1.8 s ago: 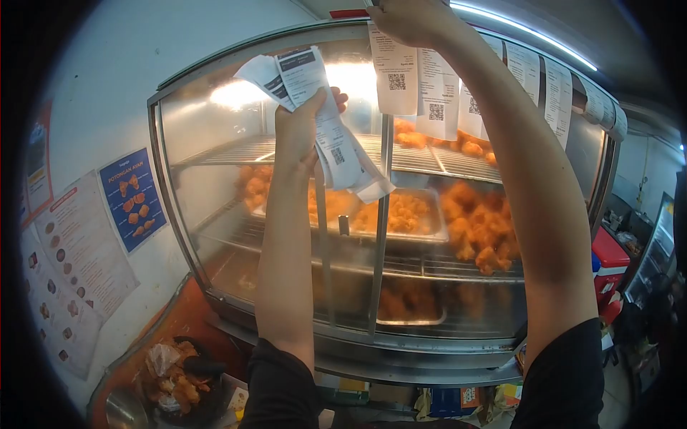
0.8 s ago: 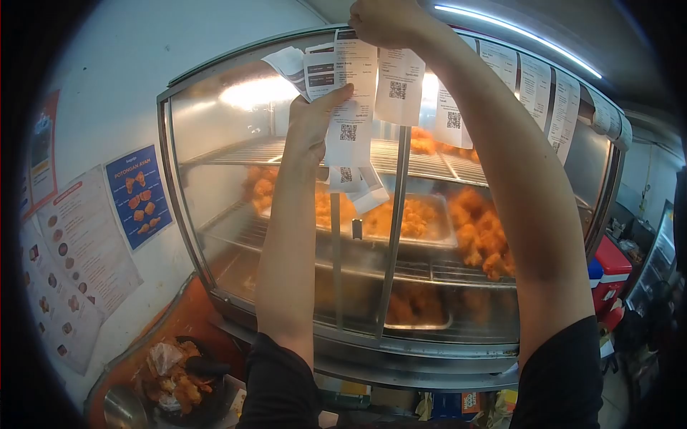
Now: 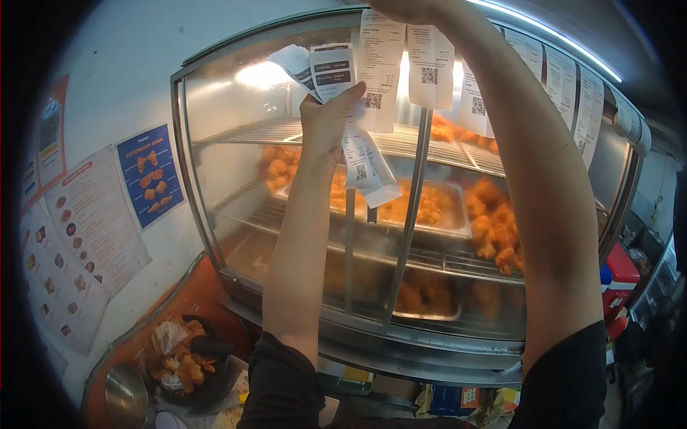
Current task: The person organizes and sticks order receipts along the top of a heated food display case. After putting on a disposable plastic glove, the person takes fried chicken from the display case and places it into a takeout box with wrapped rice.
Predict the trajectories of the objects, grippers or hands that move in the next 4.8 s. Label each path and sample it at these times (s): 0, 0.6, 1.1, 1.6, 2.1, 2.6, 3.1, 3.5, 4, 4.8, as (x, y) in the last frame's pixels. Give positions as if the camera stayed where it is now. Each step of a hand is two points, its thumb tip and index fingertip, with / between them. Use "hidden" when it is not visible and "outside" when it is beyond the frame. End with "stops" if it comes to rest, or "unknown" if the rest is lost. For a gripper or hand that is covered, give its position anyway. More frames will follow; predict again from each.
bunch of order receipts: (335, 107) (308, 120) (293, 103) (306, 104) (306, 107) (310, 109) (282, 112) (274, 101) (277, 104) (277, 109)
order receipt: (334, 75) (317, 119) (318, 89) (325, 83) (331, 77) (335, 69) (331, 41) (325, 46) stops
order receipt with QR code: hidden hidden hidden hidden (302, 73) (307, 72) (286, 111) (297, 79) (300, 88) (300, 85)
left hand: (363, 88)/(352, 83) (317, 89)/(317, 83) (310, 70)/(306, 68) (322, 78)/(320, 77) (324, 79)/(322, 78) (329, 80)/(325, 79) (286, 84)/(290, 83) (291, 79)/(295, 80) (293, 86)/(296, 88) (291, 85)/(291, 83)
right hand: outside outside outside (324, 12)/(328, 9) (317, 5)/(340, 2) (324, 5)/outside outside (305, 12)/(307, 0) (300, 22)/(308, 13) (284, 20)/(297, 19)

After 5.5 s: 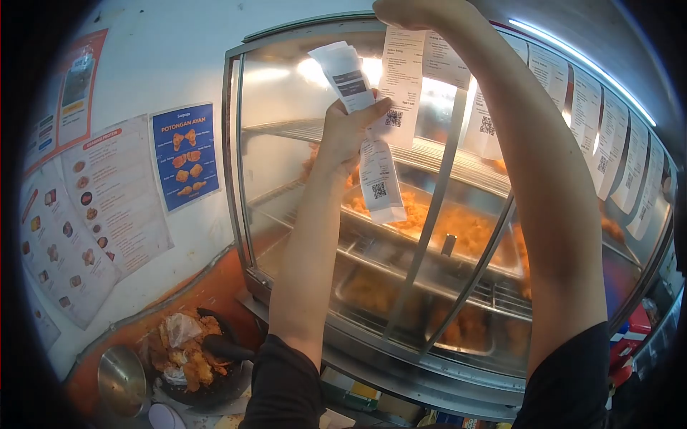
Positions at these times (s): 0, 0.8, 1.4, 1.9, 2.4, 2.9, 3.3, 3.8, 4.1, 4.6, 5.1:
bunch of order receipts: (363, 127) (298, 191) (288, 244) (331, 273) (348, 267) (365, 273) (373, 276) (376, 270) (377, 265) (374, 270) (378, 284)
order receipt with QR code: (399, 88) (394, 74) (392, 66) (389, 74) stops
left hand: (388, 103)/(378, 95) (277, 149)/(292, 135) (306, 227)/(298, 210) (330, 254)/(329, 236) (335, 240)/(333, 230) (355, 246)/(351, 231) (358, 239)/(351, 223) (359, 236)/(353, 220) unknown
right hand: (386, 8)/(399, 6) (398, 6)/(413, 6) (395, 5)/(413, 4) (342, 226)/(332, 228) (385, 234)/(378, 231) (410, 237)/(402, 232) (427, 236)/(418, 230) (426, 232)/(416, 229) (428, 233)/(416, 227) (426, 236)/(416, 227) (415, 248)/(410, 231)

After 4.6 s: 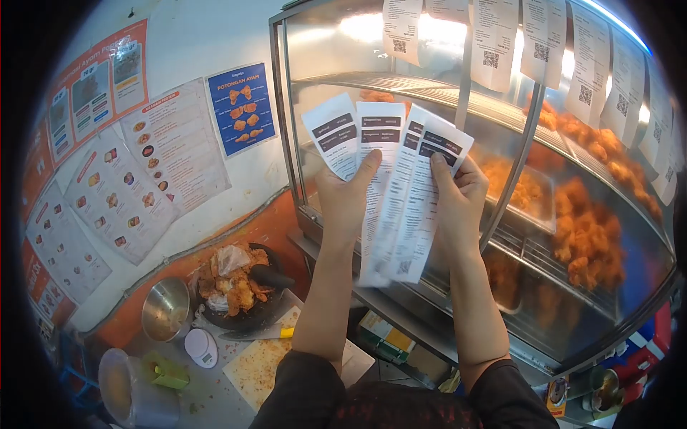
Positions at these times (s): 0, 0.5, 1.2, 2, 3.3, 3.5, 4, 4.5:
bunch of order receipts: (389, 184) (389, 195) (372, 190) (371, 195) (598, 226) hidden hidden hidden
long order receipt: hidden hidden hidden (374, 203) (595, 249) hidden hidden (673, 190)
left hand: (377, 154)/(373, 144) (389, 170)/(383, 161) (390, 174)/(380, 160) (376, 171)/(383, 160) (602, 220)/(598, 196) unknown
right hand: (436, 157)/(428, 150) (424, 167)/(421, 152) (458, 159)/(450, 158) (480, 154)/(476, 150) unknown

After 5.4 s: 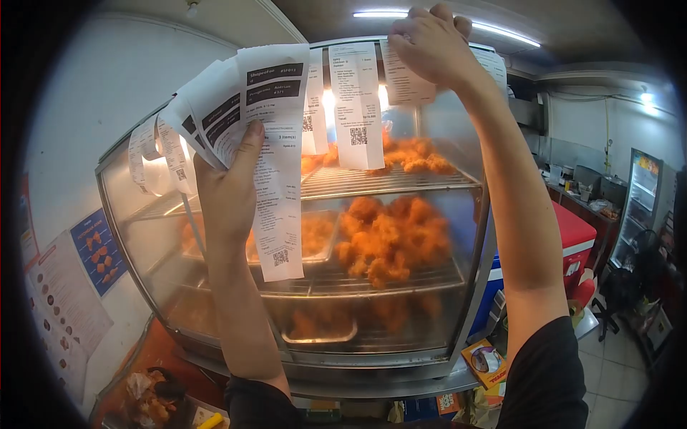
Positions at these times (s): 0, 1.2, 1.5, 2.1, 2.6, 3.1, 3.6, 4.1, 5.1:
bunch of order receipts: (260, 145) (242, 174) (214, 181) (100, 161) (137, 140) (123, 152) (125, 153) (103, 156) (145, 182)
order receipt with QR code: (176, 156) (176, 156) (176, 156) (176, 156) (176, 156) (157, 170) (155, 161) stops
long order receipt: (276, 161) (258, 187) (230, 196) hidden hidden hidden hidden hidden hidden
order receipt with QR code: (195, 135) (195, 135) (195, 135) (195, 135) (195, 135) (195, 135) (172, 149) (169, 144) (169, 144)
order receipt with QR code: (227, 122) (227, 122) (227, 122) (227, 122) (227, 122) (227, 122) (227, 122) (212, 145) (190, 140)
order receipt with QR code: (312, 105) (312, 105) (312, 105) (312, 105) (312, 105) (312, 105) (312, 105) (312, 105) (245, 127)
curled order receipt: (406, 77) (409, 74) (421, 70) hidden hidden hidden hidden hidden hidden
left hand: (257, 124)/(256, 113) (237, 159)/(235, 149) (203, 170)/(199, 157) (92, 156)/(100, 148) (134, 122)/(145, 120) (120, 131)/(127, 129) (119, 134)/(129, 131) (93, 139)/(98, 137) (126, 183)/(140, 171)
right hand: (396, 35)/(399, 40) (398, 42)/(408, 48) (404, 40)/(410, 46) (233, 43)/(232, 26) (156, 120)/(164, 111) (140, 132)/(148, 124) (163, 111)/(174, 105) (193, 92)/(207, 88) (233, 69)/(243, 64)

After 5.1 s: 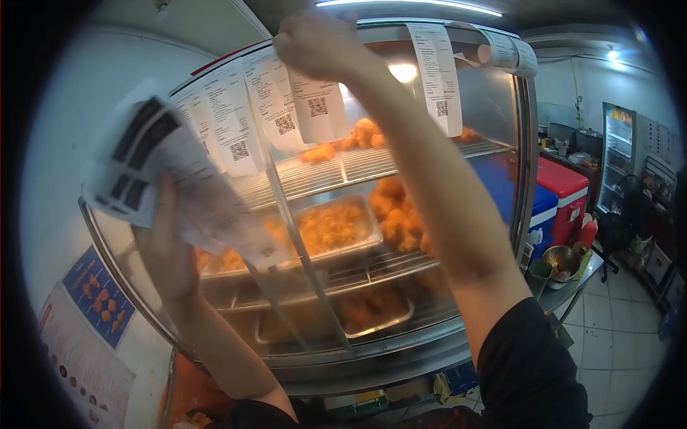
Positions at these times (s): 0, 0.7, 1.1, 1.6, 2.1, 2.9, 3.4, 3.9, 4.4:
bunch of order receipts: (182, 177) (360, 134) (385, 101) (396, 104) (396, 112) (394, 132) (395, 140) (396, 143) (365, 213)
long order receipt: hidden (374, 150) (423, 108) (441, 114) (439, 121) (429, 106) (426, 101) stops
left hand: (153, 181)/(170, 164) (355, 111)/(355, 105) (417, 100)/(402, 95) (438, 107)/(417, 97) (442, 117)/(414, 104) (437, 133)/(404, 119) (433, 137)/(398, 124) (429, 143)/(401, 126) (409, 209)/(382, 194)
right hand: (293, 35)/(294, 33) outside outside (410, 16)/(404, 22) (402, 16)/(405, 22) (404, 10)/(406, 23) (416, 19)/(416, 27) stops

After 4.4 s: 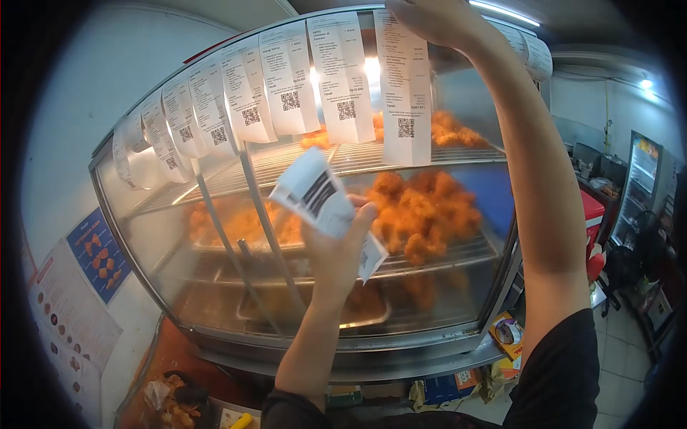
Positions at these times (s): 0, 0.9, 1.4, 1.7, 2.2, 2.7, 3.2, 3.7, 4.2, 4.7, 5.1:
bunch of order receipts: (327, 209) (139, 249) (116, 177) (115, 185) (114, 193) (118, 190) (117, 187) (119, 184) (114, 187) (113, 175) (121, 178)
long order receipt: (405, 88) (381, 99) stops
order receipt with QR code: hidden (113, 265) (96, 167) (95, 181) (98, 190) (99, 189) (98, 191) (98, 195) (103, 192) (103, 192) hidden
left hand: (375, 211)/(350, 191) (146, 247)/(145, 232) (111, 161)/(114, 156) (114, 166)/(117, 161) (115, 174)/(116, 168) (119, 171)/(120, 166) (117, 168)/(118, 164) (120, 167)/(120, 162) (114, 172)/(112, 168) (120, 169)/(119, 168) (128, 167)/(125, 164)
right hand: (397, 2)/(404, 12) (126, 203)/(120, 168) (103, 112)/(105, 98) (110, 125)/(116, 118) (108, 129)/(115, 114) (105, 131)/(113, 111) (101, 130)/(113, 112) (104, 145)/(111, 132) (110, 143)/(117, 137) (122, 101)/(123, 92) (136, 116)/(132, 117)

